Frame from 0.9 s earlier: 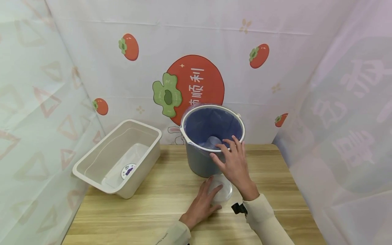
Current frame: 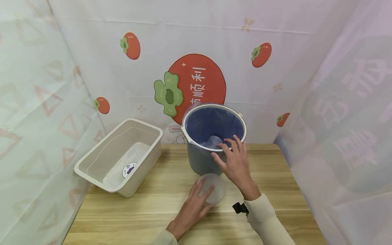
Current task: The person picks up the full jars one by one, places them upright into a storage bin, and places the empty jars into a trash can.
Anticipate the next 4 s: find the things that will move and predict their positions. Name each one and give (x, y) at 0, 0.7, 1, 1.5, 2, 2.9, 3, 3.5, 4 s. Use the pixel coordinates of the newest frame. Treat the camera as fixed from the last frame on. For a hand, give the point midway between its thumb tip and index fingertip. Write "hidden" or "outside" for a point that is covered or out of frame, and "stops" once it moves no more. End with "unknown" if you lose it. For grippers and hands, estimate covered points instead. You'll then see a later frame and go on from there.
clear round plastic jar with lid: (211, 189) (193, 184) (186, 177) (185, 151) (193, 125) (202, 122) (204, 128) (207, 137) (207, 137)
left hand: (214, 197) (195, 195) (188, 188) (186, 163) (196, 135) (205, 127) (205, 127) (207, 128) (204, 130)

